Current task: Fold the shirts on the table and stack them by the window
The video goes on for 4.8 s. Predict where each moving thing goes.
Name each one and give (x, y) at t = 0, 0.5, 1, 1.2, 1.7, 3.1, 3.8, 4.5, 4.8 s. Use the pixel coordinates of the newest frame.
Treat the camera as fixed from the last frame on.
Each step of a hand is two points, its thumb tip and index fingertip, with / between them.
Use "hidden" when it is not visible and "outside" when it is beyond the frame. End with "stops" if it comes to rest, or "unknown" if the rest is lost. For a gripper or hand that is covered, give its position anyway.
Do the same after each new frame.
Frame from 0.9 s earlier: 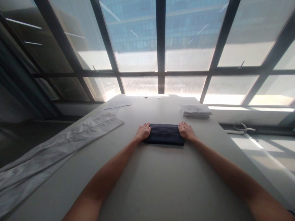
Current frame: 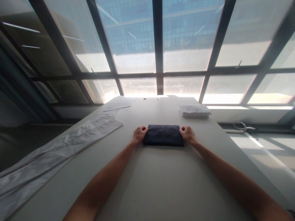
folded navy shirt: (164, 135) (164, 135) (164, 135) (164, 135) (165, 135) (179, 127) (194, 105) (194, 108) (194, 108)
left hand: (148, 128)/(148, 130) (147, 128)/(147, 129) (161, 135)/(161, 128) (155, 131)/(153, 126) (149, 134)/(146, 137) (163, 129)/(163, 128) (186, 106)/(182, 104) (173, 115)/(174, 112) (172, 126)/(172, 121)
right hand: (180, 129)/(180, 132) (182, 129)/(181, 129) (166, 134)/(167, 127) (174, 129)/(176, 126) (181, 131)/(181, 131) (195, 126)/(195, 124) (204, 104)/(206, 103) (201, 115)/(198, 114) (183, 124)/(183, 122)

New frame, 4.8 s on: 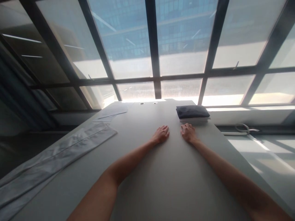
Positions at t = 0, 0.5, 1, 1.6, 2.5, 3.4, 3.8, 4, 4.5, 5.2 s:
white long-sleeved shirt: (67, 149) (67, 149) (67, 149) (67, 149) (67, 149) (67, 149) (62, 156) (59, 160) (85, 156) (118, 150)
left hand: (169, 133)/(170, 127) (149, 151)/(151, 141) (141, 157)/(145, 148) (110, 146)/(110, 140) (110, 146)/(112, 141) (106, 148)/(108, 141) unknown
right hand: (181, 130)/(181, 127) (149, 144)/(149, 137) (145, 148)/(145, 142) (147, 148)/(145, 143) (147, 148)/(145, 142) (147, 149)/(145, 143) (146, 149)/(144, 143) (147, 149)/(145, 143) (149, 145)/(148, 136) (120, 173)/(113, 165)

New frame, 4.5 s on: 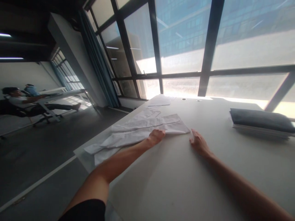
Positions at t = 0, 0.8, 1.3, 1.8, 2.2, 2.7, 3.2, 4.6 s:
white long-sleeved shirt: (138, 129) (158, 133) (158, 134) (182, 137) (186, 138) (187, 137) (191, 132) (182, 125)
right hand: (191, 138)/(191, 129) (166, 150)/(161, 142) (157, 148)/(155, 150) (202, 145)/(197, 149) (187, 142)/(184, 136) (185, 146)/(188, 136) (190, 139)/(193, 131) (189, 125)/(188, 122)

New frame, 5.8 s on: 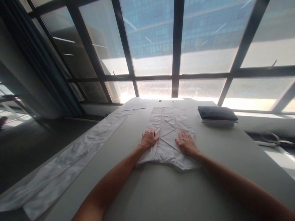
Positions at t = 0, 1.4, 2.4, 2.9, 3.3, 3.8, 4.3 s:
left hand: (159, 136)/(155, 136) (147, 133)/(146, 128) (159, 139)/(159, 133) (166, 145)/(166, 137) (166, 144)/(166, 137) (164, 138)/(160, 127) (156, 134)/(157, 132)
right hand: (176, 139)/(179, 132) (179, 140)/(180, 133) (186, 141)/(186, 134) (196, 144)/(194, 137) unknown

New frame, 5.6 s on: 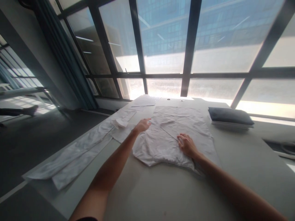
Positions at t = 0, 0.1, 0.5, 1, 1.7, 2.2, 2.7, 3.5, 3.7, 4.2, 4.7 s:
left hand: (152, 122)/(151, 120) (160, 128)/(159, 125) (163, 130)/(163, 126) (181, 132)/(186, 125) (176, 138)/(178, 133) (176, 139)/(179, 135) (176, 139)/(179, 135) (176, 140)/(179, 135) (176, 140)/(179, 137) (164, 151)/(163, 146) (162, 157)/(167, 144)
right hand: (180, 142)/(177, 137) (179, 141)/(177, 137) (179, 141)/(176, 137) (182, 130)/(181, 123) (231, 122)/(226, 122) outside/(294, 130) unknown

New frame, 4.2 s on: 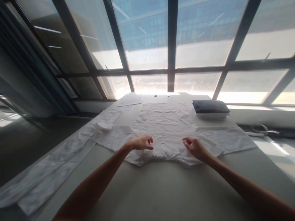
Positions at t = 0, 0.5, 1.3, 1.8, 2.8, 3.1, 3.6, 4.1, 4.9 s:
left hand: (152, 149)/(152, 144) (150, 156)/(155, 142) (166, 150)/(171, 142) (167, 151)/(169, 141) (168, 151)/(169, 141) (168, 152)/(169, 141) (160, 143)/(161, 134) (152, 136)/(151, 130) (160, 141)/(163, 134)
right hand: (184, 142)/(182, 141) (179, 161)/(174, 143) (165, 151)/(165, 140) (173, 139)/(174, 131) (181, 147)/(180, 137) (186, 148)/(185, 139) (186, 148)/(184, 139) (186, 148)/(184, 139) (166, 135)/(167, 128)

